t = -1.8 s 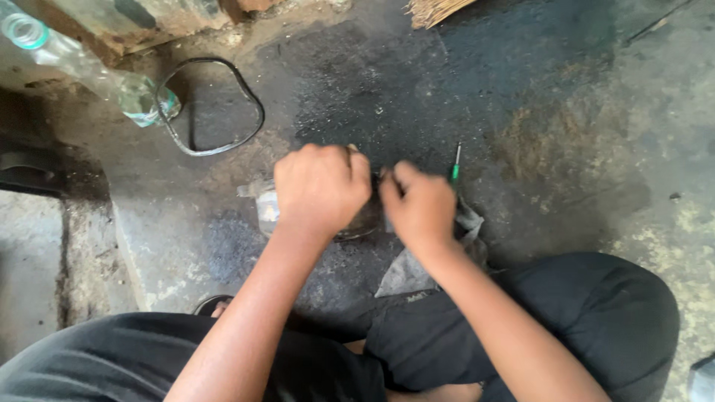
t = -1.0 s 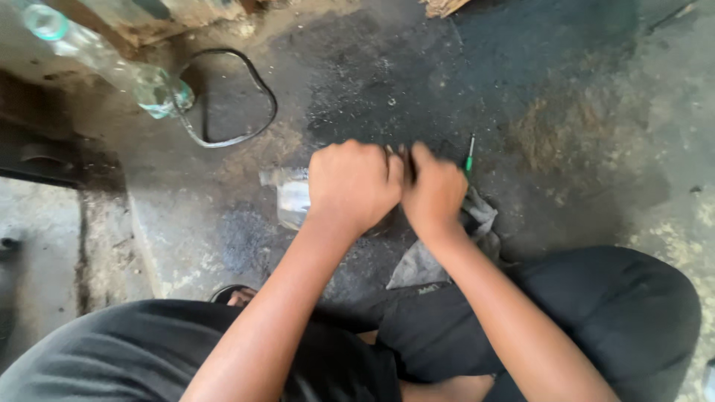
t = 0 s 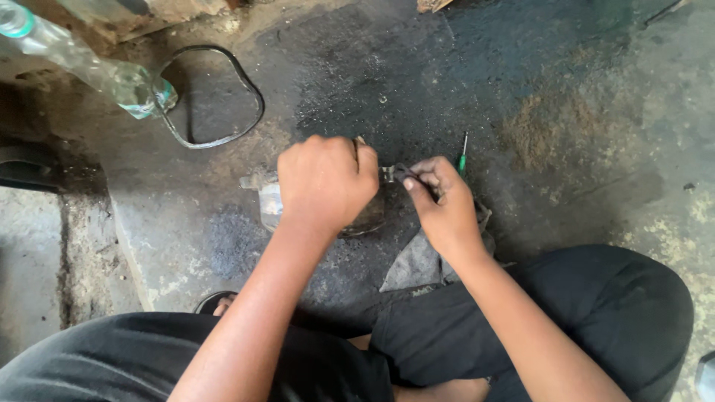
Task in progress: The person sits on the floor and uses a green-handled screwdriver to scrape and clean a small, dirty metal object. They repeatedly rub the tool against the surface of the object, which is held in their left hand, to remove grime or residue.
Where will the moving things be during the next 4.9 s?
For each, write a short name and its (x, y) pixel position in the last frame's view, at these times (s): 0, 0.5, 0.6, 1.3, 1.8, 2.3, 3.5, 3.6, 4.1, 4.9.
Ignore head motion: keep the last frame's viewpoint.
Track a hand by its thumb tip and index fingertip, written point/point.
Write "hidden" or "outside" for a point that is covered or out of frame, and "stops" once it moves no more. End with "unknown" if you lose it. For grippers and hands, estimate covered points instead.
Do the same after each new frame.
grimy metal engine cover: (322, 204) (343, 204) (336, 204) (357, 209) (349, 212) (368, 220) (358, 208) (361, 211) (345, 216) (327, 206)
folded dark sandpaper piece: (411, 179) (404, 173) (400, 166) (407, 178) (409, 187) hidden (448, 147) (443, 153) (416, 165) (408, 193)
left hand: (364, 143)/(347, 167) (348, 134)/(334, 163) (344, 130)/(330, 156) (358, 133)/(343, 161) (349, 133)/(332, 160) (378, 145)/(360, 170) (348, 130)/(334, 160) (355, 131)/(340, 159) (386, 142)/(370, 176) (356, 124)/(343, 156)
right hand: (407, 181)/(413, 176) (405, 178)/(411, 182) (400, 174)/(396, 172) (400, 158)/(394, 179) (416, 185)/(402, 178) (410, 163)/(414, 188) (452, 142)/(452, 151) (447, 148)/(444, 151) (412, 164)/(419, 158) (400, 180)/(416, 183)

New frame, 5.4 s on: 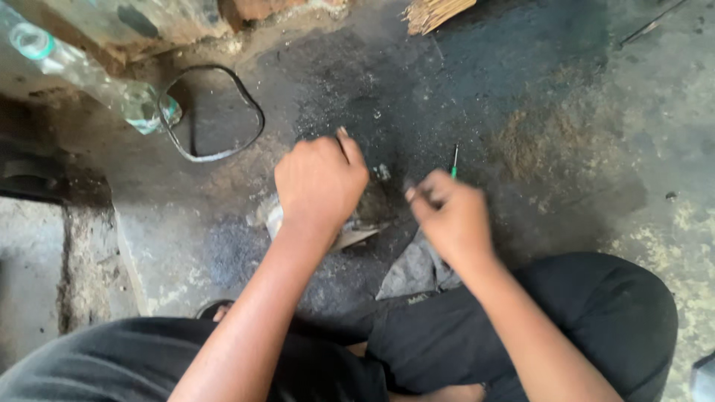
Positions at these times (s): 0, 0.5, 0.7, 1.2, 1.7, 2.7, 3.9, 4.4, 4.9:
grimy metal engine cover: (330, 212) (338, 213) (332, 218) (335, 224) (330, 220) (333, 217) (394, 174) (390, 183) (391, 199)
folded dark sandpaper piece: (418, 192) (414, 190) (407, 176) (416, 172) (411, 169) (400, 183) (444, 159) (409, 164) (410, 172)
left hand: (347, 131)/(338, 163) (348, 131)/(337, 162) (378, 149)/(365, 181) (392, 163)/(379, 194) (387, 160)/(377, 186) (374, 146)/(362, 172) (356, 136)/(354, 178) (405, 219)/(398, 202) (392, 224)/(379, 218)
right hand: (408, 188)/(423, 197) (409, 192)/(425, 201) (400, 166)/(415, 173) (395, 162)/(416, 180) (395, 163)/(415, 183) (397, 169)/(414, 180) (435, 158)/(440, 141) (418, 178)/(414, 155) (416, 194)/(409, 164)

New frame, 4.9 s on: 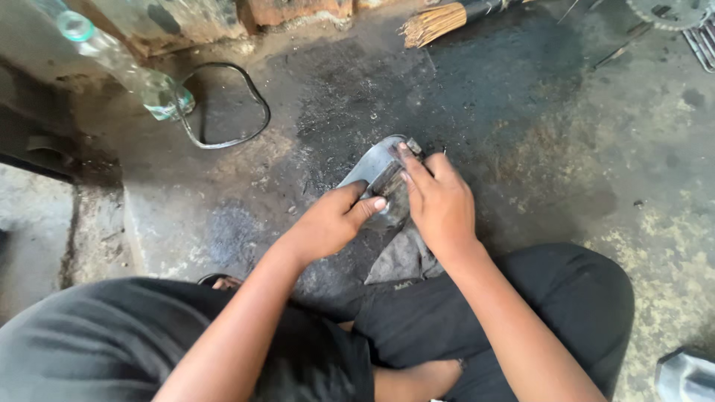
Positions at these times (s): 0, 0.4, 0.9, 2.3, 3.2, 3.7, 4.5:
folded dark sandpaper piece: (399, 156) hidden hidden hidden (451, 158) (411, 186) (391, 197)
left hand: (382, 203)/(370, 202) (373, 202)/(367, 197) (379, 202)/(372, 206) (375, 199)/(370, 201) (370, 191)/(367, 191) (375, 193)/(370, 196) (376, 206)/(377, 196)
right hand: (403, 177)/(399, 149) (396, 202)/(388, 176) (407, 188)/(403, 178) (402, 196)/(397, 184) (464, 162)/(450, 155) (405, 190)/(407, 172) (385, 196)/(394, 189)

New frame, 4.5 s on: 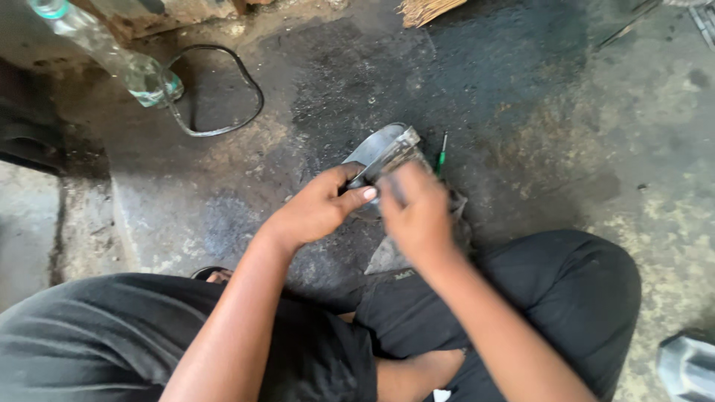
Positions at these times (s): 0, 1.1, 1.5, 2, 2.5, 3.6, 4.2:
grimy metal engine cover: (380, 165) (385, 168) (393, 163) (395, 169) (391, 159) stops
folded dark sandpaper piece: (390, 184) (408, 150) (380, 178) (445, 163) hidden (407, 166) (407, 173)
right hand: (384, 183)/(393, 176) (408, 173)/(412, 177) (394, 189)/(391, 184) (433, 163)/(433, 143) (406, 165)/(421, 171) (390, 171)/(403, 182) (391, 166)/(404, 179)

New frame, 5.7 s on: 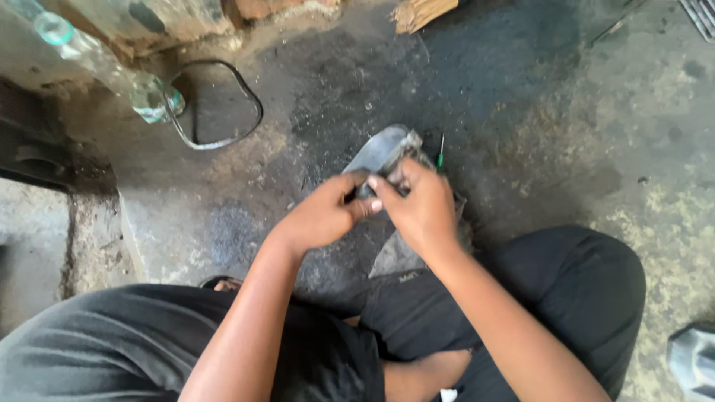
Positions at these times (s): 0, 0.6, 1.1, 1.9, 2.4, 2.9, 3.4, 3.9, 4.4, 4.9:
folded dark sandpaper piece: (391, 181) (431, 148) (489, 134) hidden hidden (470, 175) stops
green-handled screwdriver: (440, 156) (440, 156) (440, 156) (440, 151) (461, 139) (404, 188) (416, 186) (406, 185) (428, 177) (416, 178)
right hand: (379, 173)/(395, 182) (413, 138)/(431, 155) (506, 118)/(483, 131) (435, 161)/(450, 153) (469, 146)/(459, 142) (405, 195)/(404, 187) (404, 188)/(409, 191) (404, 185)/(408, 188) (419, 174)/(421, 175) (406, 179)/(406, 183)

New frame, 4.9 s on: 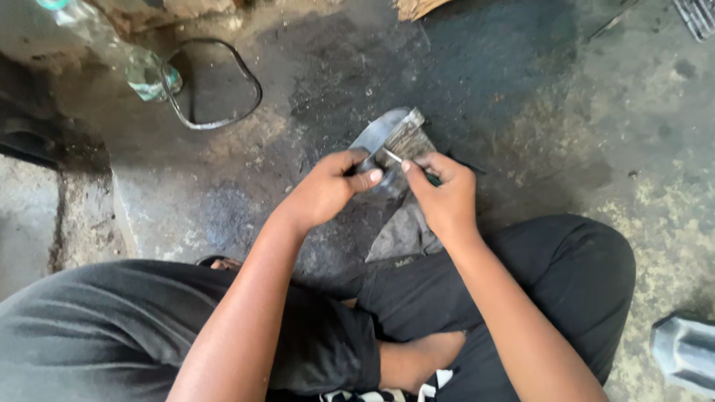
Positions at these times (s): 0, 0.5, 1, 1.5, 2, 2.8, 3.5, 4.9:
green-handled screwdriver: (414, 168) (421, 169) (416, 175) (407, 187) (408, 183) (410, 189) (437, 157) (434, 165)
right hand: (404, 170)/(404, 174) (413, 164)/(413, 174) (412, 167)/(414, 177) (401, 176)/(409, 183) (401, 172)/(409, 180) (404, 177)/(410, 178) (425, 151)/(429, 162) (427, 157)/(435, 171)

